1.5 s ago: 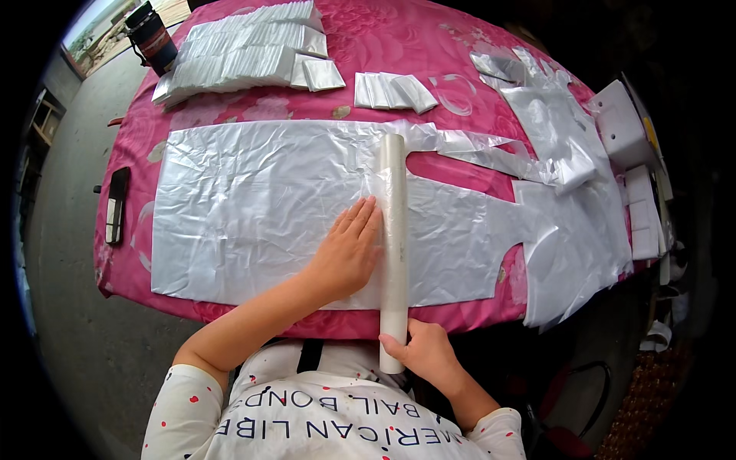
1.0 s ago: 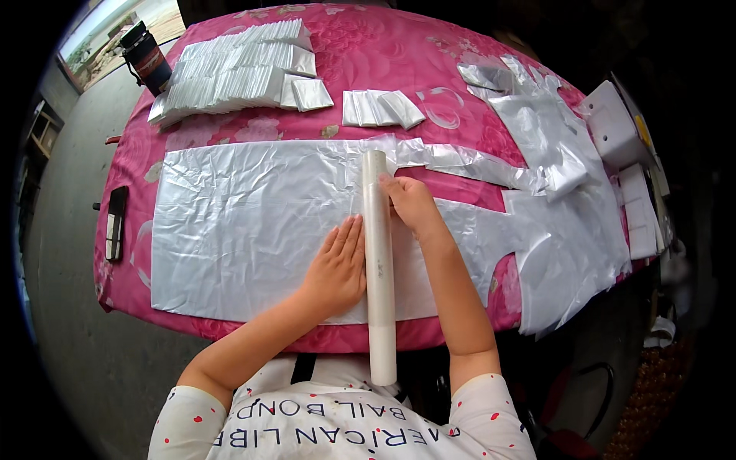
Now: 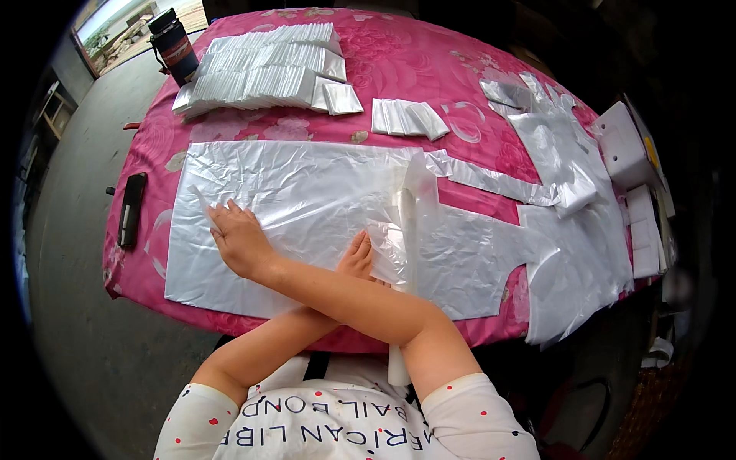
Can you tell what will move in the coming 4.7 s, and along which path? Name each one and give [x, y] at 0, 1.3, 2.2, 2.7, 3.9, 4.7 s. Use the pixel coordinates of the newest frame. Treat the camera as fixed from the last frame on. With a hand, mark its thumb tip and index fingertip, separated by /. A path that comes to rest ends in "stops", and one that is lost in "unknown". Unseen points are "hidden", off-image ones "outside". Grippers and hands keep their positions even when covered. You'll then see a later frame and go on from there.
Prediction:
white plastic pipe: [404, 274] [383, 265] [185, 238] [236, 237] [290, 304] [340, 326]
translucent plastic bag: [301, 228] [286, 233] [188, 226] [249, 212] [302, 283] [368, 241]
left hand: [386, 273]/[395, 248] [332, 256]/[328, 207] [213, 338]/[185, 309] [204, 351]/[261, 339] [257, 364]/[285, 370] [264, 355]/[265, 328]
right hand: [209, 234]/[211, 211] [386, 309]/[379, 259] [171, 249]/[167, 206] [230, 209]/[241, 190] [344, 217]/[344, 220] [421, 170]/[421, 174]

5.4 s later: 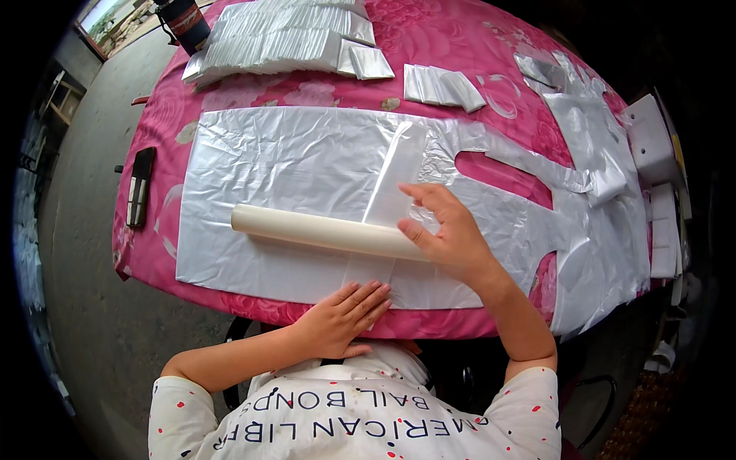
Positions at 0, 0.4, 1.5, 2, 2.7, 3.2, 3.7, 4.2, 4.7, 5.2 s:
white plastic pipe: [351, 236] [453, 186] [383, 159] stops
translucent plastic bag: [386, 213] [386, 223] [371, 241] [371, 258] [374, 217] [377, 214] [375, 256] [375, 258] [370, 230] [372, 226]
left hand: [373, 349]/[385, 300] [380, 350]/[392, 301] [346, 333]/[367, 316] [360, 317]/[365, 246] [381, 285]/[371, 229] [362, 254]/[370, 215] [350, 297]/[374, 271] [347, 291]/[371, 273] [355, 256]/[335, 207] [389, 263]/[371, 194]
right hand: [407, 218]/[409, 183] [481, 228]/[484, 196] [402, 269]/[370, 251] [393, 276]/[381, 259] [388, 243]/[397, 228] [406, 227]/[384, 206] [390, 283]/[378, 268] [399, 278]/[386, 267] [391, 242]/[393, 244] [389, 234]/[394, 243]

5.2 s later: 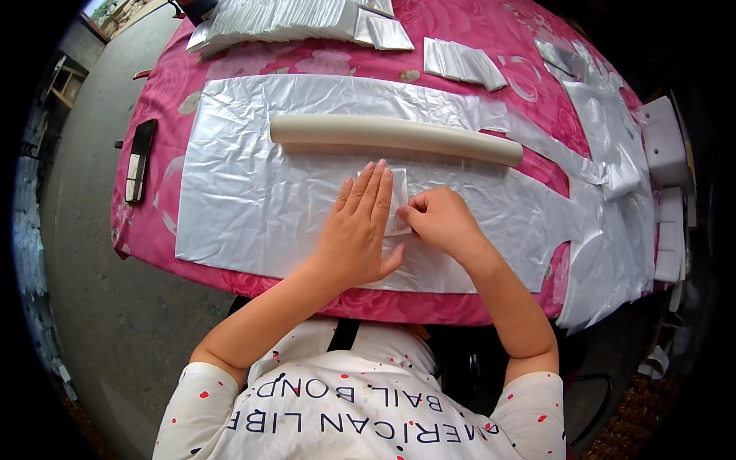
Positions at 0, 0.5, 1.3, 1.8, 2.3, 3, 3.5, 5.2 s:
white plastic pipe: [399, 133] [399, 133] [399, 133] [399, 133] [396, 135] [435, 220] [444, 221] [465, 223]
translucent plastic bag: [386, 202] [390, 203] [351, 301] [506, 48] [488, 66] stops
translucent plastic bag: [351, 184] [351, 184] [351, 184] [351, 184] [351, 184] [351, 184] [405, 192] [359, 192]
left hand: [402, 243]/[386, 169] [417, 257]/[390, 176] [339, 326]/[341, 274] [335, 287]/[345, 256] [349, 280]/[365, 241] [437, 263]/[444, 212] [438, 258]/[445, 202] [325, 210]/[333, 215]
right hand: [402, 212]/[406, 222] [418, 235]/[434, 232] [366, 288]/[357, 277] [518, 64]/[520, 56] [465, 161]/[466, 127] [555, 239]/[564, 217] [550, 239]/[562, 219] [417, 328]/[430, 310]

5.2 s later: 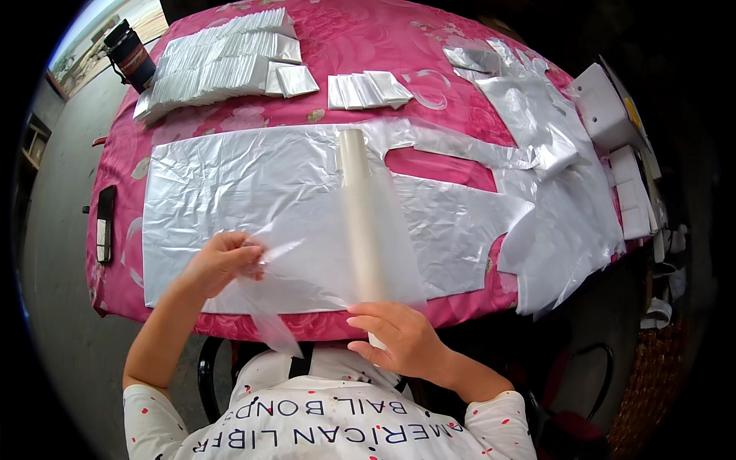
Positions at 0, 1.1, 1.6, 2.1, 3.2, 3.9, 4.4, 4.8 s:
white plastic pipe: [363, 236] [370, 251] [370, 252] [370, 252] [370, 252] [318, 257] [228, 260] [230, 260]
translucent plastic bag: [299, 230] [266, 223] [264, 218] [272, 220] [269, 216] [258, 221] [233, 220] [235, 221]
left hand: [256, 250]/[265, 253] [352, 264]/[350, 224] [354, 260]/[350, 221] [357, 265]/[356, 224] [355, 267]/[359, 226] [210, 310]/[208, 285] [220, 364]/[221, 330] [209, 345]/[222, 331]
right hand: [353, 340]/[358, 321] [369, 331]/[387, 320] [393, 132]/[378, 135] [545, 129]/[537, 121] [241, 300]/[226, 257] [294, 307]/[276, 263] [250, 302]/[230, 268] [253, 302]/[229, 268]

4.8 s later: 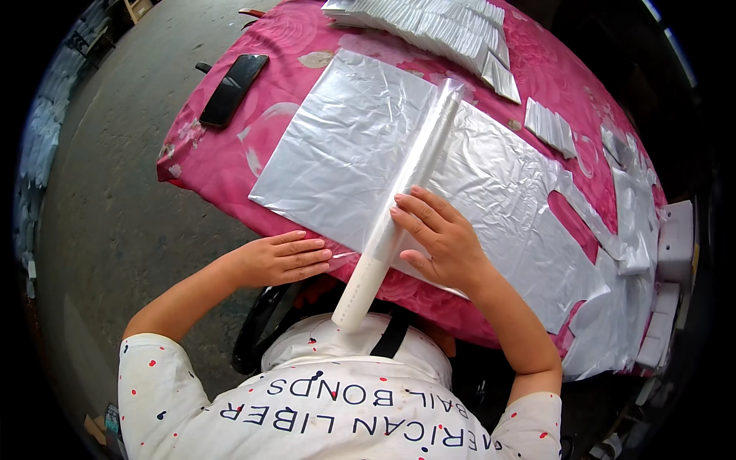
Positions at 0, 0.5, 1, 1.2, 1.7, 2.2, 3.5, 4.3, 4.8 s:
white plastic pipe: [401, 204] [410, 204] [410, 203] [389, 193] [324, 165] [334, 171] [382, 261] [347, 297] [438, 246]
translucent plastic bag: [363, 163] [374, 161] [376, 163] [364, 160] [327, 139] [339, 134] [415, 239] [511, 233] [465, 230]
left hand: [297, 271]/[326, 265] [352, 148]/[358, 150] [359, 100]/[361, 91] [337, 83]/[338, 71] [274, 236]/[268, 203] [284, 292]/[335, 252] [344, 307]/[356, 304] [300, 340]/[314, 325] [423, 261]/[445, 233]
right hand: [400, 255]/[397, 211] [411, 265]/[410, 220] [404, 268]/[404, 219] [365, 254]/[363, 204] [315, 165]/[313, 134] [333, 117]/[334, 108] [493, 183]/[484, 184] [577, 200]/[574, 200] [527, 175]/[524, 179]

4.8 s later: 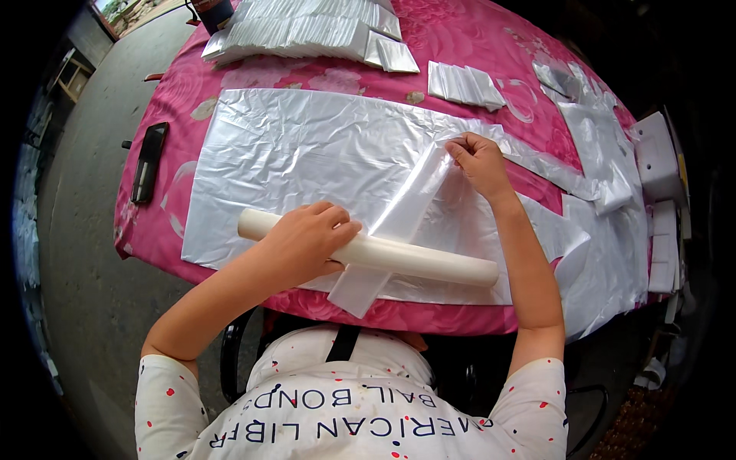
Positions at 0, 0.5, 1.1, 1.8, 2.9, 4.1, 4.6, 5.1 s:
white plastic pipe: [368, 251] [384, 229] [488, 195] [395, 190] [404, 153] stops
translucent plastic bag: [397, 224] [404, 208] [400, 216] [388, 230] [389, 255] [397, 208] [386, 255] [388, 232]
left hand: [345, 274]/[359, 240] [371, 336]/[393, 285] [375, 349]/[403, 299] [375, 323]/[402, 301] [363, 300]/[383, 254] [378, 254]/[393, 219] [364, 291]/[386, 270] [370, 256]/[365, 214]
right hand: [448, 145]/[448, 150] [449, 133]/[449, 127] [494, 223]/[502, 194] [418, 209]/[406, 178] [405, 279]/[397, 261] [413, 248]/[401, 217] [406, 274]/[398, 266] [405, 244]/[405, 245]

